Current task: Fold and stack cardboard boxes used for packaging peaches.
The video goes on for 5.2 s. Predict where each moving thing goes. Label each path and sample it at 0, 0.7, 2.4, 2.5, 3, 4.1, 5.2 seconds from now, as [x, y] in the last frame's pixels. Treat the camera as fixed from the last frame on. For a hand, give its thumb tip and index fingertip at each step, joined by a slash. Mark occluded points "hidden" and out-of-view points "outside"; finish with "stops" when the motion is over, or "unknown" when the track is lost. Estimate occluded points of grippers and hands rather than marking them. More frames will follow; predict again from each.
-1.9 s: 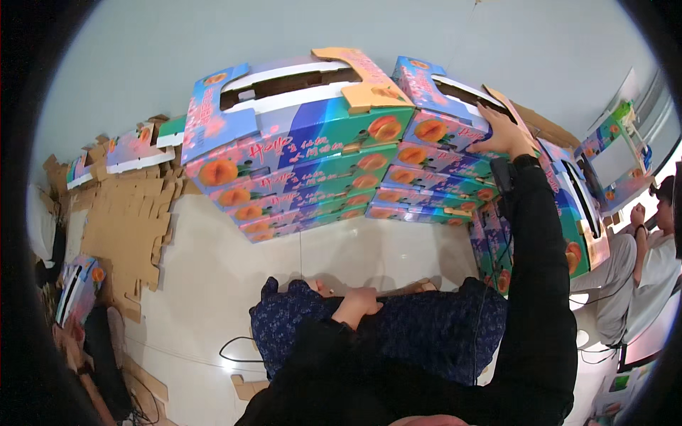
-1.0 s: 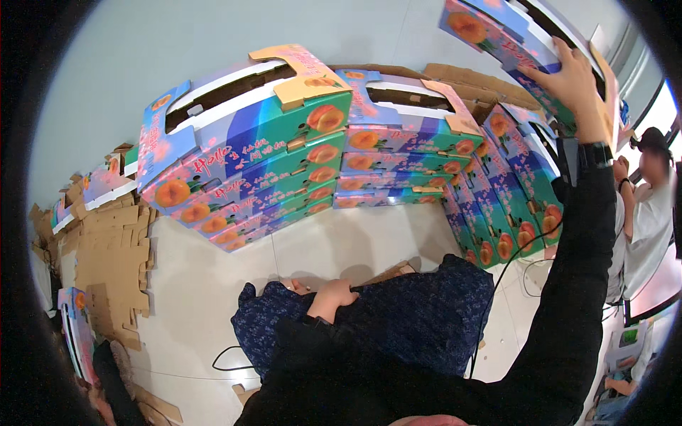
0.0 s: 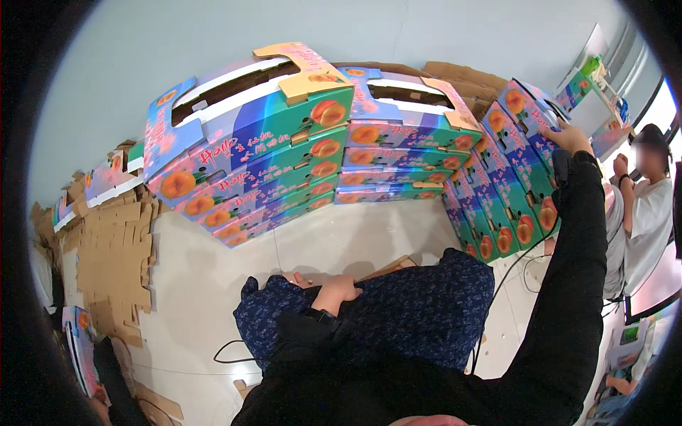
colorful peach box: [245, 115] [245, 110] [424, 84] stops
left hand: [361, 292]/[351, 284] [360, 289]/[348, 281] [359, 294]/[348, 286] [355, 292]/[346, 285] [348, 288]/[336, 279] [366, 288]/[359, 280] [299, 276]/[290, 263]
right hand: [543, 135]/[563, 121] [229, 167]/[200, 112] [404, 113]/[418, 67] [405, 115]/[420, 68] [395, 243]/[393, 234] [390, 284]/[387, 276] [366, 284]/[375, 277]

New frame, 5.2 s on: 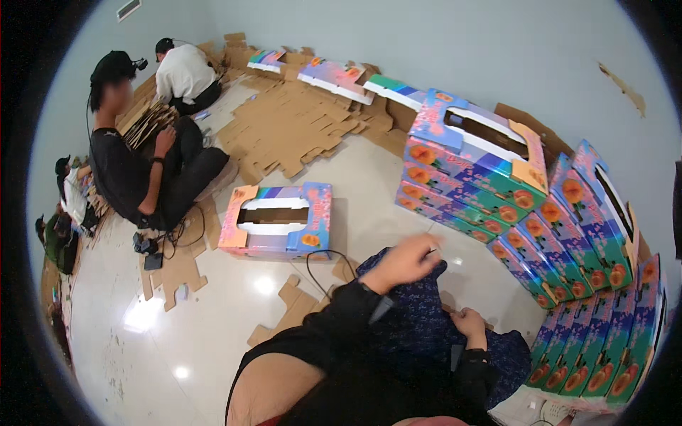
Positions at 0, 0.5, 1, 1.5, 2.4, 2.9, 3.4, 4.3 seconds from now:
colorful peach box with lavender side: [277, 220] [282, 217] [261, 194] [417, 145] [463, 112] [463, 112] [463, 112] [471, 113]
left hand: [437, 258]/[440, 245] [291, 252]/[287, 220] [302, 211]/[271, 190] [406, 230]/[426, 174] [455, 319]/[449, 309] [455, 319]/[451, 311] [457, 317]/[453, 310] [387, 85]/[396, 92]
right hand: [451, 316]/[460, 318] [450, 319]/[459, 322] [449, 316]/[454, 317] [445, 312]/[453, 309] [420, 327]/[427, 318] [421, 327]/[429, 322] [421, 332]/[428, 319] [432, 321]/[436, 317]

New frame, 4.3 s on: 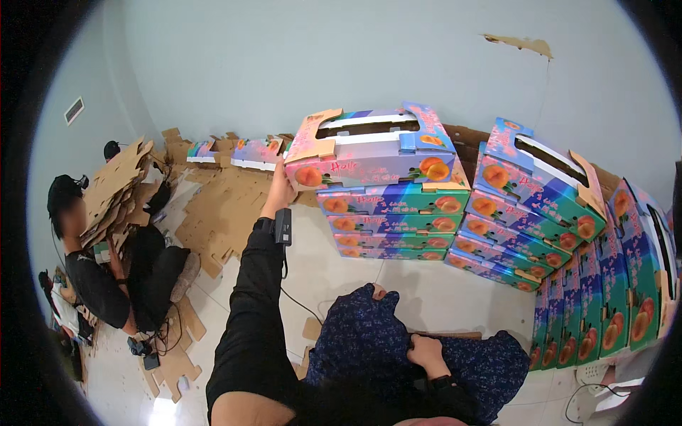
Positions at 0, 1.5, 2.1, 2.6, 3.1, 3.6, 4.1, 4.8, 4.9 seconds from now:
colorful peach box: [643, 261] [643, 261] [647, 245] [584, 132] [542, 145] [492, 176] [278, 274] [285, 300] [288, 300]
colorful peach box with lavender side: [371, 147] [391, 148] stops
left hand: [282, 155]/[296, 157] [419, 366]/[407, 365] [420, 368]/[412, 366] [418, 370]/[412, 367] [416, 372]/[413, 368] [371, 313]/[371, 294] [192, 318]/[196, 301] [253, 321]/[236, 311] [265, 323]/[246, 312]
right hand: [411, 350]/[414, 345] [500, 326]/[505, 317] [641, 268]/[659, 250] [602, 185]/[607, 133] [536, 169]/[549, 128] [491, 241]/[511, 175] [310, 326]/[271, 298] [362, 153]/[378, 144] [364, 136]/[382, 127]

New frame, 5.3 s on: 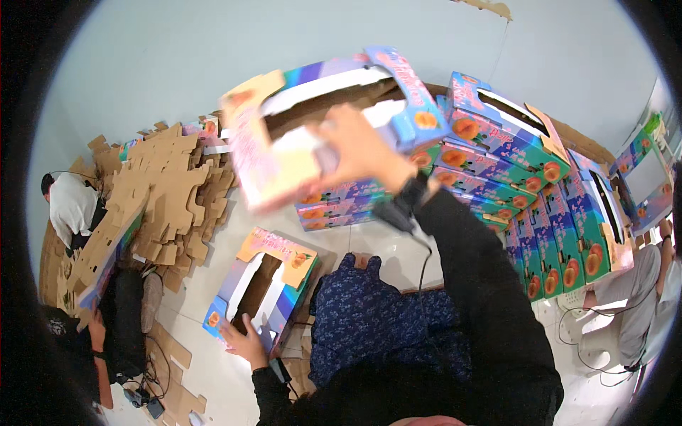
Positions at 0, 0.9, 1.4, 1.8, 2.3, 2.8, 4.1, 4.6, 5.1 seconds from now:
colorful peach box: [261, 291] [291, 330] [291, 330] [291, 330] hidden hidden hidden hidden hidden
colorful peach box: [508, 126] [508, 126] [499, 119] [487, 121] [245, 284] [242, 289] [241, 280] [238, 281] [237, 284]
colorful peach box with lavender side: [330, 122] [254, 303] [258, 294] [256, 299] [256, 326] [257, 364] [257, 364] [257, 364] [285, 322]
left hand: [249, 320]/[226, 320] [206, 342]/[200, 339] [206, 332]/[203, 332] [207, 335]/[206, 340] [178, 364]/[173, 342] [204, 355]/[198, 341] [281, 290]/[263, 254] [317, 339]/[310, 333] [299, 325]/[285, 313]
right hand: [317, 190]/[313, 127] [315, 338]/[291, 317] [498, 139]/[516, 105] [491, 154]/[498, 108] [298, 326]/[251, 298] [275, 331]/[232, 304] [390, 303]/[390, 289] [393, 302]/[393, 289] [396, 302]/[396, 291]

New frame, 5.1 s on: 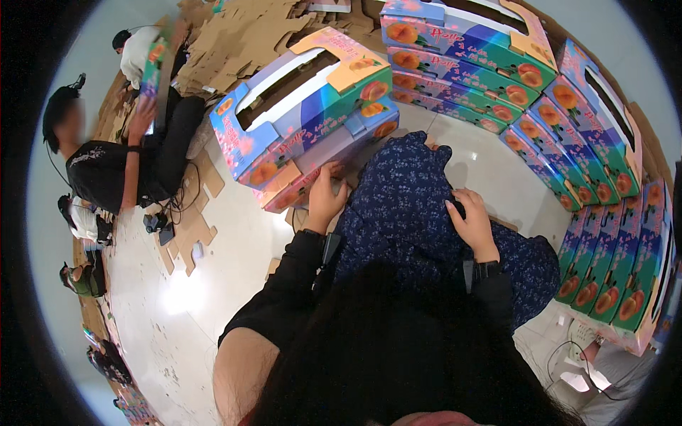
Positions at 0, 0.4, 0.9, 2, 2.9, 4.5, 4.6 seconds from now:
colorful peach box: [298, 104] [291, 93] [296, 90] stops
colorful peach box with lavender side: [328, 158] [324, 139] stops
left hand: [344, 180]/[336, 162] [339, 166]/[330, 147] [320, 207]/[305, 193] [394, 166]/[408, 175] [303, 191]/[292, 141] [224, 133]/[218, 133] [220, 134]/[213, 132]

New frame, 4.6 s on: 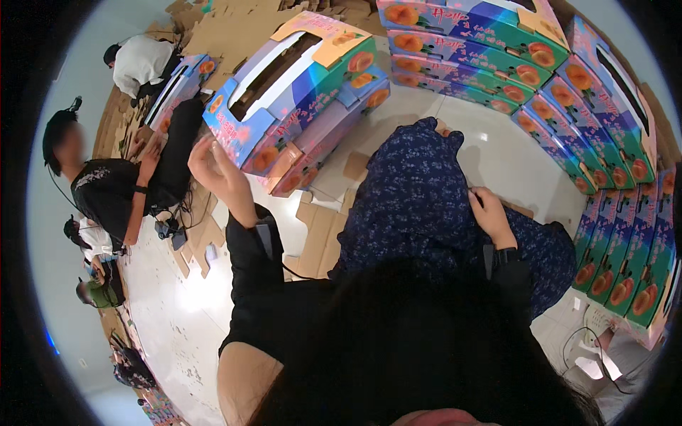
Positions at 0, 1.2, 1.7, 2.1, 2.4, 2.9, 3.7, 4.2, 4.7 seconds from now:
colorful peach box: [290, 91] [287, 92] [290, 91] [285, 103] [283, 104] [286, 101] [282, 97] [296, 96] [295, 97]
left hand: [221, 142]/[214, 140] [234, 150]/[255, 169] [233, 149]/[250, 177] [228, 168]/[249, 191] [228, 165]/[253, 174] [228, 167]/[249, 153] [229, 174]/[247, 156] [231, 168]/[248, 153] [233, 173]/[247, 155]
right hand: [469, 194]/[471, 191] [469, 196]/[468, 189] [467, 198]/[467, 190] [466, 199]/[465, 189] [466, 199]/[465, 190] [467, 198]/[464, 189] [467, 197]/[465, 188] [468, 199]/[466, 190] [447, 130]/[449, 115]

